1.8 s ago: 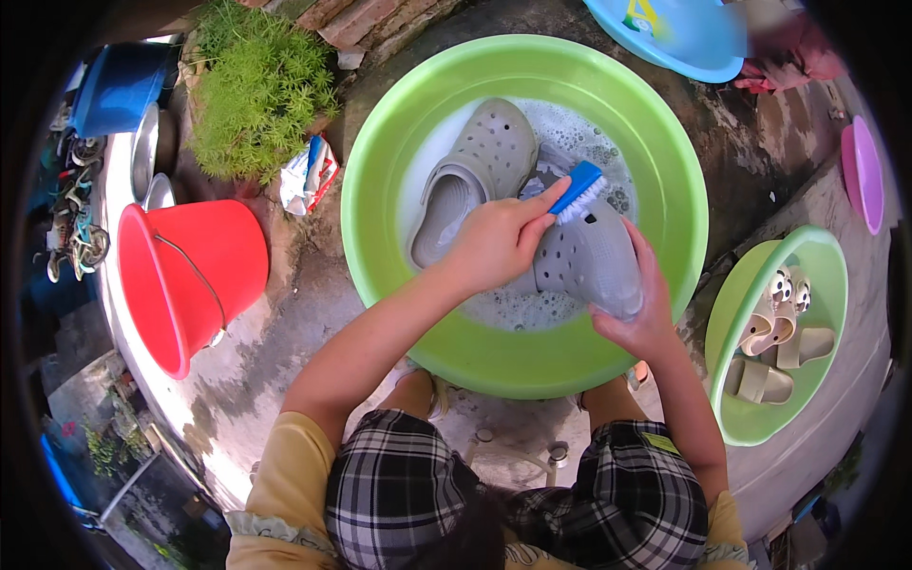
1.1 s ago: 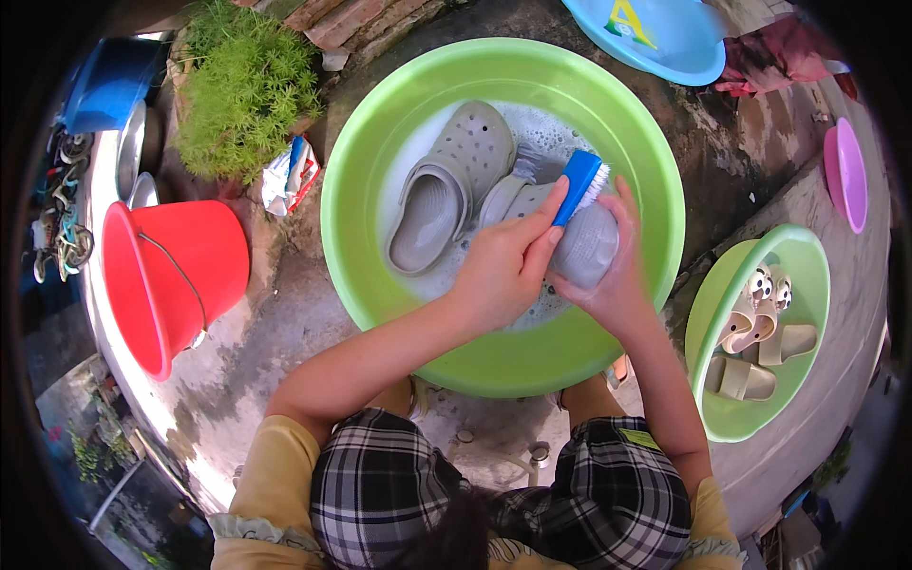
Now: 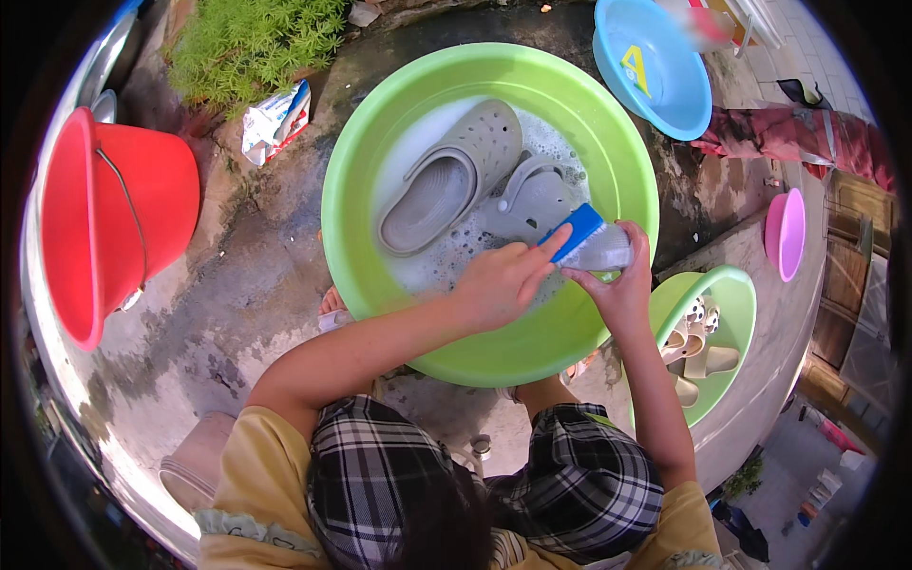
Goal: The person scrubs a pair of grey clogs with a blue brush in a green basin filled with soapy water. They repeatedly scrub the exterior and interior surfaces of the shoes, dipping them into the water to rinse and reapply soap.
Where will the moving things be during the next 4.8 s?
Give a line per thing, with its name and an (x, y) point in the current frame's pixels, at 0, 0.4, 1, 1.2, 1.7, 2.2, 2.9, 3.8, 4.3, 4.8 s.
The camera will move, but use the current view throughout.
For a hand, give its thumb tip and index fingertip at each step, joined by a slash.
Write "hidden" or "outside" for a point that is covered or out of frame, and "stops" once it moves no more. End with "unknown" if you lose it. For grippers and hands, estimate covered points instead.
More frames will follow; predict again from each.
blue scrubbing brush: (573, 234) (563, 229) (545, 216) (580, 232) (563, 220) (526, 212) (520, 196) (536, 212) (564, 225) (567, 223)
grey clog: (556, 218) (546, 217) (547, 228) (545, 218) (543, 222) (552, 233) (551, 233) (548, 239) (538, 233) (534, 236)
left hand: (528, 258)/(547, 215) (543, 270)/(559, 224) (542, 259)/(556, 215) (551, 271)/(562, 217) (542, 262)/(535, 208) (526, 247)/(517, 200) (522, 238)/(516, 193) (523, 245)/(519, 199) (532, 259)/(535, 211) (538, 260)/(544, 211)
right hand: (568, 272)/(620, 223) (568, 274)/(609, 232) (563, 272)/(617, 229) (560, 270)/(607, 228) (563, 271)/(608, 229) (565, 276)/(609, 236) (558, 279)/(598, 234) (578, 269)/(614, 214) (557, 277)/(618, 206) (551, 280)/(619, 200)

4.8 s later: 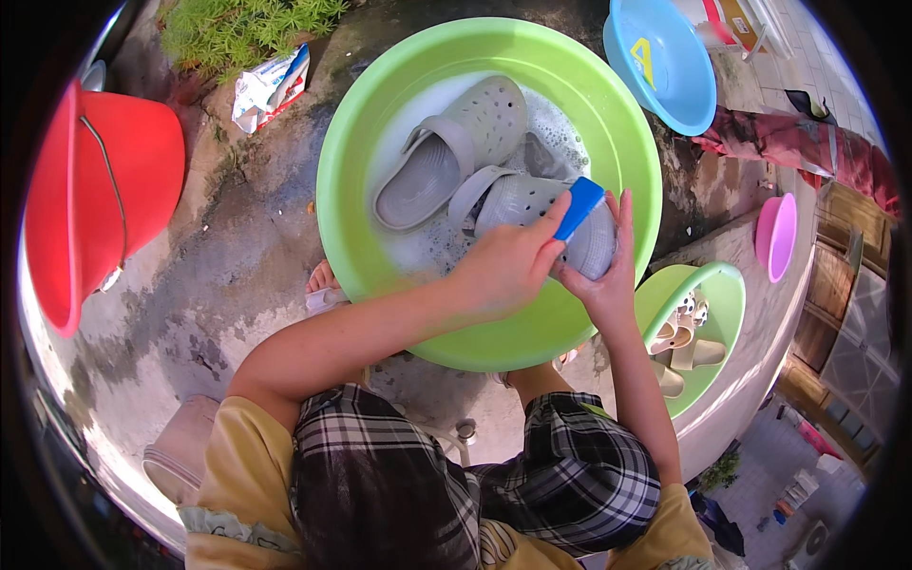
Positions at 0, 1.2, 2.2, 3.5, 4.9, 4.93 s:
blue scrubbing brush: (577, 208) (537, 197) (537, 211) (549, 227) (586, 247) (566, 223)
grey clog: (542, 219) (553, 254) (543, 260) (548, 261) (547, 249) (550, 251)
left hand: (545, 245)/(554, 194) (528, 228)/(530, 188) (528, 237)/(525, 203) (532, 260)/(538, 222) (562, 275)/(569, 234) (551, 257)/(555, 217)
right hand: (556, 265)/(629, 190) (580, 295)/(605, 249) (564, 309)/(594, 263) (565, 307)/(595, 260) (569, 294)/(602, 262) (569, 292)/(603, 260)

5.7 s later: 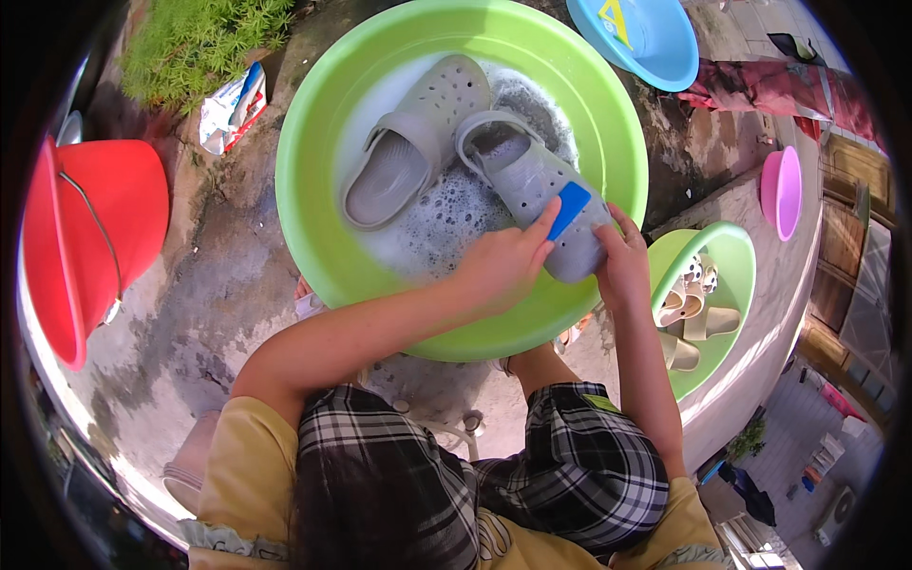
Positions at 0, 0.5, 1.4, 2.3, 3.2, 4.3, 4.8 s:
blue scrubbing brush: (567, 209) (546, 153) (574, 131) (589, 112) (600, 126) (633, 85) (614, 117)
grey clog: (537, 192) (586, 156) (576, 112) (586, 107) (589, 111) (586, 115) (587, 122)
left hand: (546, 248)/(553, 197) (538, 189)/(536, 145) (547, 164)/(564, 101) (570, 139)/(576, 85) (586, 158)/(590, 100) (600, 118)/(613, 74) (590, 145)/(605, 100)
right hand: (597, 227)/(602, 206) (575, 205)/(650, 168) (561, 142)/(631, 82) (564, 140)/(631, 79) (562, 140)/(630, 87) (554, 150)/(621, 92) (555, 149)/(621, 92)

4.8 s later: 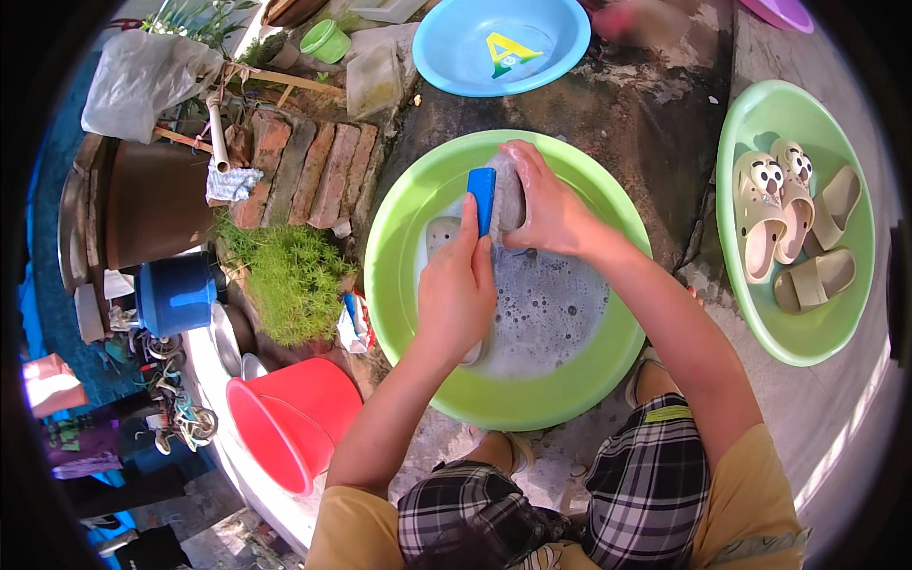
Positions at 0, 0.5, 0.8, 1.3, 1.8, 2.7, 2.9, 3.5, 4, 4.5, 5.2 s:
blue scrubbing brush: (483, 201) (487, 204) (491, 198) (507, 161) (551, 169) (539, 179) (527, 194) (523, 202) (555, 185) (523, 198) (492, 217)
grey clog: (506, 198) (504, 195) (512, 199) (532, 191) (561, 189) (571, 203) (565, 210) (566, 227) (567, 219) (545, 220) (511, 206)
left hand: (481, 240)/(467, 198) (483, 244)/(467, 201) (487, 240)/(473, 205) (505, 197)/(492, 165) (540, 207)/(537, 170) (541, 213)/(531, 184) (533, 218)/(524, 189) (523, 229)/(512, 200) (562, 223)/(549, 186) (531, 231)/(512, 201) (503, 253)/(482, 218)
right hand: (503, 239)/(507, 148) (505, 238)/(508, 146) (517, 246)/(512, 149) (521, 229)/(544, 151) (568, 221)/(556, 169) (599, 223)/(589, 164) (599, 230)/(587, 170) (607, 248)/(583, 191) (609, 240)/(595, 176) (579, 206)/(586, 173) (549, 182)/(549, 186)

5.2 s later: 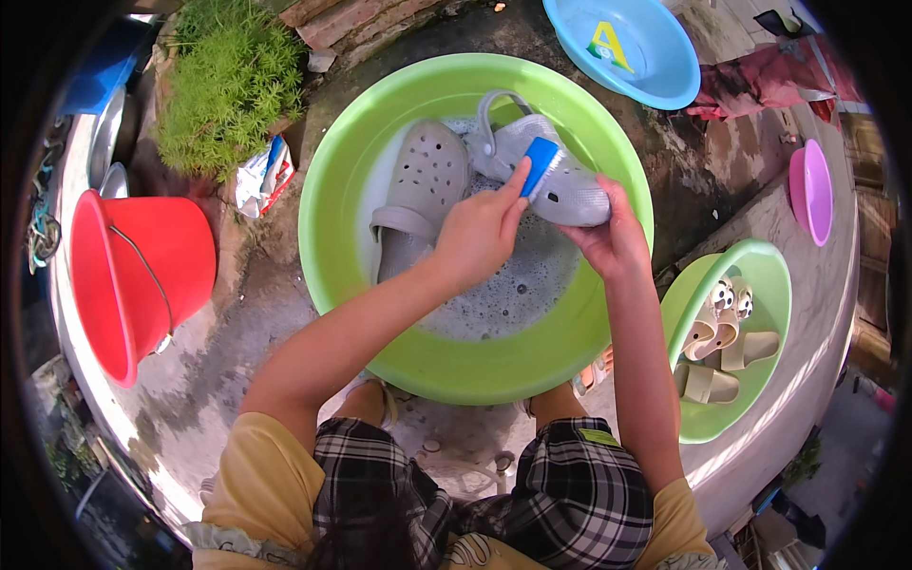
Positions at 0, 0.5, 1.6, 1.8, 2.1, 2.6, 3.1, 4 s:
blue scrubbing brush: (537, 167) (519, 171) (603, 239) (552, 197) (478, 146) (503, 174) (545, 182) (527, 179)
grey clog: (542, 167) (559, 190) (555, 181) (519, 170) (524, 181) (558, 198) (574, 199) (560, 196)
left hand: (520, 206)/(526, 159) (503, 207)/(507, 165) (576, 270)/(591, 228) (545, 232)/(554, 197) (476, 168)/(464, 140) (503, 201)/(497, 174) (526, 206)/(521, 173) (523, 223)/(527, 177)
right hand: (602, 178)/(586, 176) (617, 215)/(596, 211) (619, 222)/(598, 219) (604, 224)/(592, 226) (561, 253)/(579, 207) (584, 250)/(606, 210) (600, 249)/(620, 208) (584, 241)/(598, 197)

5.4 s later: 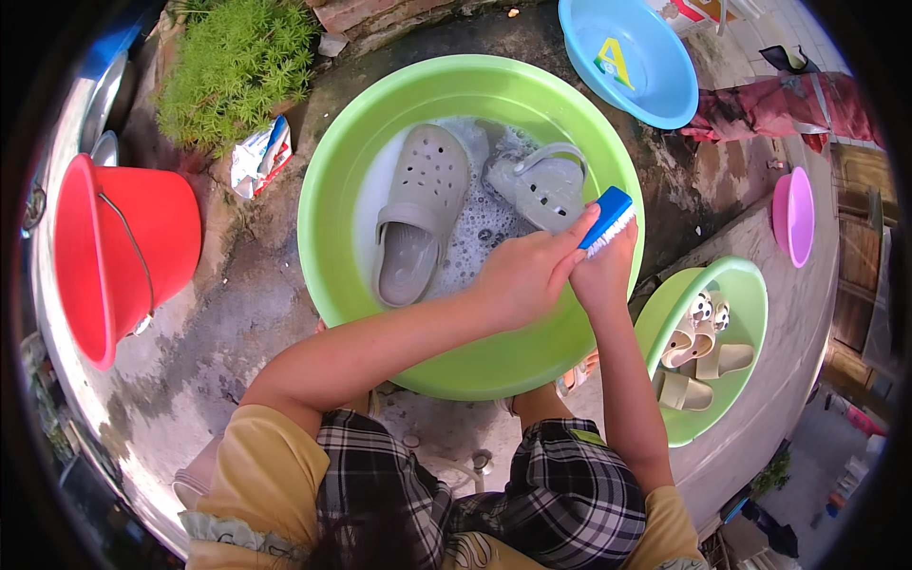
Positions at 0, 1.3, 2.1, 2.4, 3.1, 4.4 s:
blue scrubbing brush: (607, 221) (571, 211) (549, 171) (539, 171) (525, 177) (522, 162)
left hand: (572, 253)/(589, 200) (535, 234)/(547, 194) (537, 211)/(542, 175) (534, 211)/(536, 175) (528, 216)/(526, 180) (532, 202)/(533, 165)
right hand: (569, 242)/(592, 212) (596, 250)/(603, 210) (589, 247)/(597, 205) (588, 249)/(596, 209) (599, 251)/(606, 212) (591, 256)/(590, 217)

